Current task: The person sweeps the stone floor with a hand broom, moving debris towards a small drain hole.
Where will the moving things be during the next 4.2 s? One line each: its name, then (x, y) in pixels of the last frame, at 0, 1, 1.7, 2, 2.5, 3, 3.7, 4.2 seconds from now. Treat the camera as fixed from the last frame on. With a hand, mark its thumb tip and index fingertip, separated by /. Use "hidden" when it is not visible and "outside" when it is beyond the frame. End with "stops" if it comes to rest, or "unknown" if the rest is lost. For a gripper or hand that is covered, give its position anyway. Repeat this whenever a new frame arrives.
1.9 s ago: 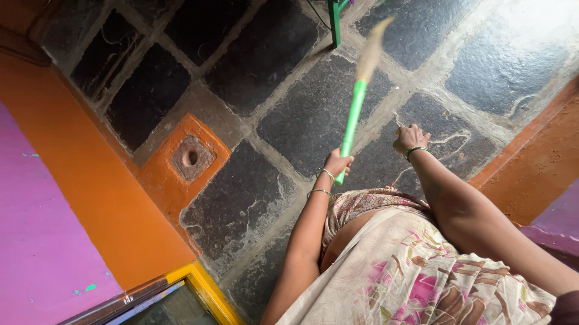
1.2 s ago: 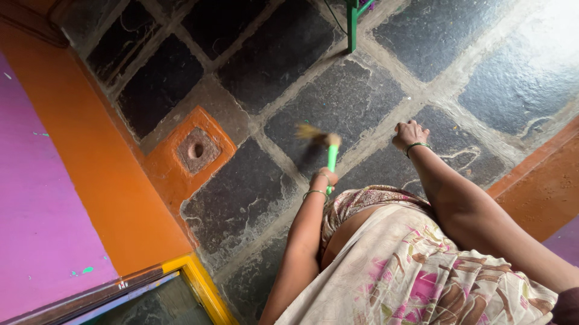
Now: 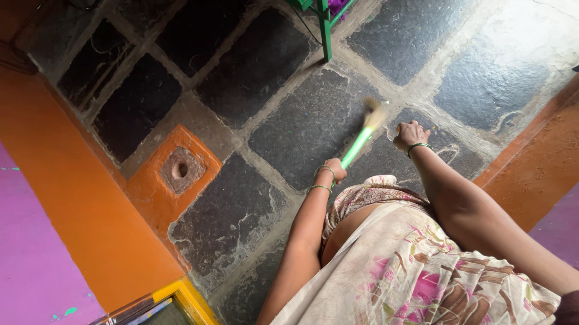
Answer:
grass hand broom with green handle: (364, 136) (305, 164) (317, 143) (290, 182) (337, 167) (288, 206) (321, 220) (232, 249)
left hand: (340, 174)/(339, 174) (315, 188)/(316, 189) (313, 189)/(313, 188) (306, 210)/(305, 208) (324, 213)/(322, 209) (315, 241)/(315, 242) (320, 271)/(317, 265) (257, 270)/(260, 268)
right hand: (402, 142)/(397, 130) (396, 150)/(392, 140) (389, 174)/(386, 162) (389, 194)/(389, 183) (390, 201)/(388, 189) (405, 218)/(405, 213) (366, 232)/(363, 219) (338, 242)/(335, 229)

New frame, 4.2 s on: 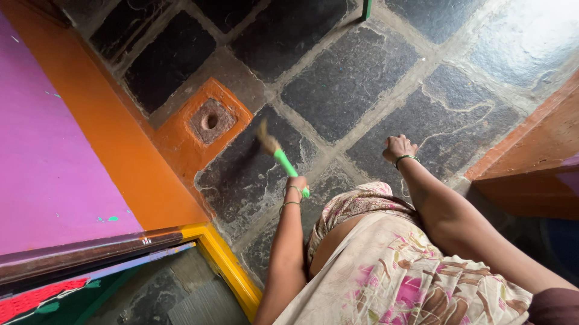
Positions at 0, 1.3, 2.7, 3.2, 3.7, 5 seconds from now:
grass hand broom with green handle: (280, 156) (294, 178) (317, 162) (292, 142) (299, 170) (304, 112)
left hand: (303, 179)/(305, 178) (318, 194)/(318, 194) (334, 188)/(334, 188) (316, 178)/(313, 177) (317, 193)/(317, 193) (311, 167)/(303, 159)
right hand: (390, 153)/(386, 144) (392, 152)/(385, 141) (386, 153)/(379, 143) (387, 152)/(380, 141) (379, 154)/(373, 143) (353, 115)/(347, 108)

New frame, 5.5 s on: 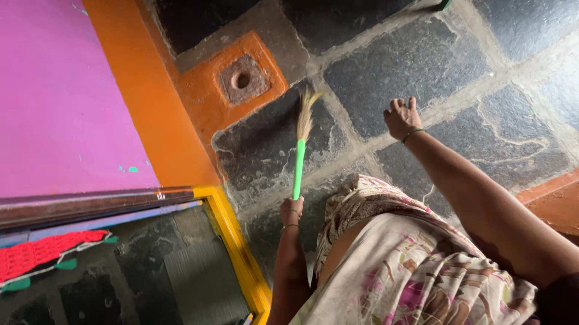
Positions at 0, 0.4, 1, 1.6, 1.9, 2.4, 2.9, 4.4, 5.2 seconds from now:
grass hand broom with green handle: (301, 146) (319, 155) (279, 176) (338, 190) (307, 182) (316, 204) (358, 166) (316, 178) (363, 168)
left hand: (302, 197)/(300, 208) (315, 201)/(312, 211) (291, 220)/(292, 230) (330, 235)/(327, 239) (315, 233)/(314, 240) (325, 245)/(324, 247) (353, 228)/(350, 230) (339, 225)/(338, 225) (354, 228)/(349, 226)
right hand: (393, 122)/(387, 111) (379, 137)/(375, 126) (376, 178)/(369, 158) (377, 195)/(372, 180) (366, 192)/(360, 177) (380, 196)/(373, 183) (402, 190)/(393, 178) (413, 195)/(408, 183) (411, 200)/(404, 187)

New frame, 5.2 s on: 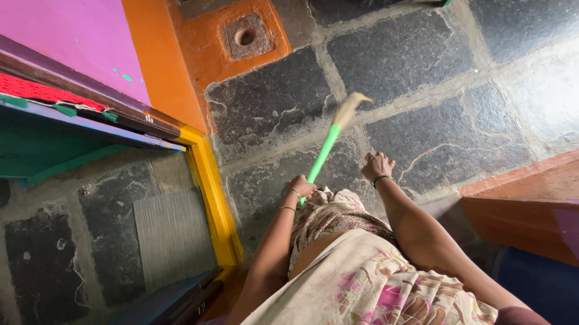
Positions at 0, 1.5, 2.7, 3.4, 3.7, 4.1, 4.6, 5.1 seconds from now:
grass hand broom with green handle: (333, 133) (271, 130) (249, 125) (294, 105) (249, 104) (255, 127) (304, 96) (246, 107)
left hand: (313, 188)/(309, 187) (282, 185)/(275, 181) (261, 164)/(262, 169) (280, 158)/(276, 162) (262, 149)/(262, 154) (267, 157)/(266, 163) (285, 151)/(281, 149) (256, 138)/(257, 142)
right hand: (370, 170)/(366, 158) (363, 166)/(358, 157) (334, 130)/(332, 122) (329, 111)/(326, 102) (332, 109)/(327, 100) (329, 107)/(324, 98) (325, 108)/(323, 98) (330, 109)/(325, 101)

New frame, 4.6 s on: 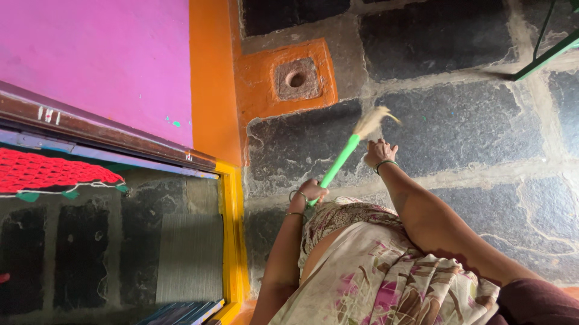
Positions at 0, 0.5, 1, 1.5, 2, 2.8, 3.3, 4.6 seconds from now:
grass hand broom with green handle: (352, 144) (294, 146) (365, 148) (333, 114) (357, 154) (306, 164) (362, 164) (341, 164)
left hand: (326, 194)/(322, 191) (299, 177)/(299, 180) (343, 188)/(339, 189) (331, 160)/(330, 164) (334, 175)/(333, 175) (302, 189)/(302, 192) (339, 208)/(337, 209) (336, 209)/(335, 211)
right hand: (371, 157)/(370, 147) (376, 159)/(372, 150) (369, 155)/(369, 148) (393, 148)/(390, 139) (397, 157)/(398, 148) (374, 200)/(378, 190) (390, 222)/(389, 213) (409, 235)/(407, 225)

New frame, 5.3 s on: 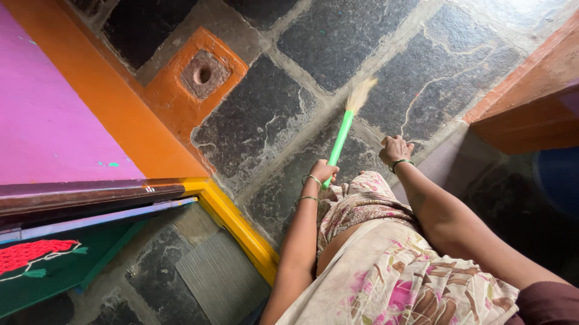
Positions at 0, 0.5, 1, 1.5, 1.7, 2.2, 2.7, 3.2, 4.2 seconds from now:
grass hand broom with green handle: (347, 119) (296, 132) (337, 122) (293, 115) (306, 134) (360, 104) (304, 139) (338, 130) (329, 143)
left hand: (338, 169)/(336, 169) (313, 168)/(312, 171) (337, 164)/(336, 166) (310, 158)/(311, 161) (322, 164)/(323, 167) (354, 162)/(351, 163) (326, 175)/(329, 178) (354, 174)/(348, 173) (344, 175)/(345, 175)
right hand: (387, 151)/(382, 143) (388, 152)/(385, 143) (388, 156)/(384, 146) (375, 138)/(370, 130) (374, 133)/(369, 124) (385, 130)/(378, 122) (379, 134)/(373, 127) (387, 136)/(377, 128) (391, 128)/(385, 122)

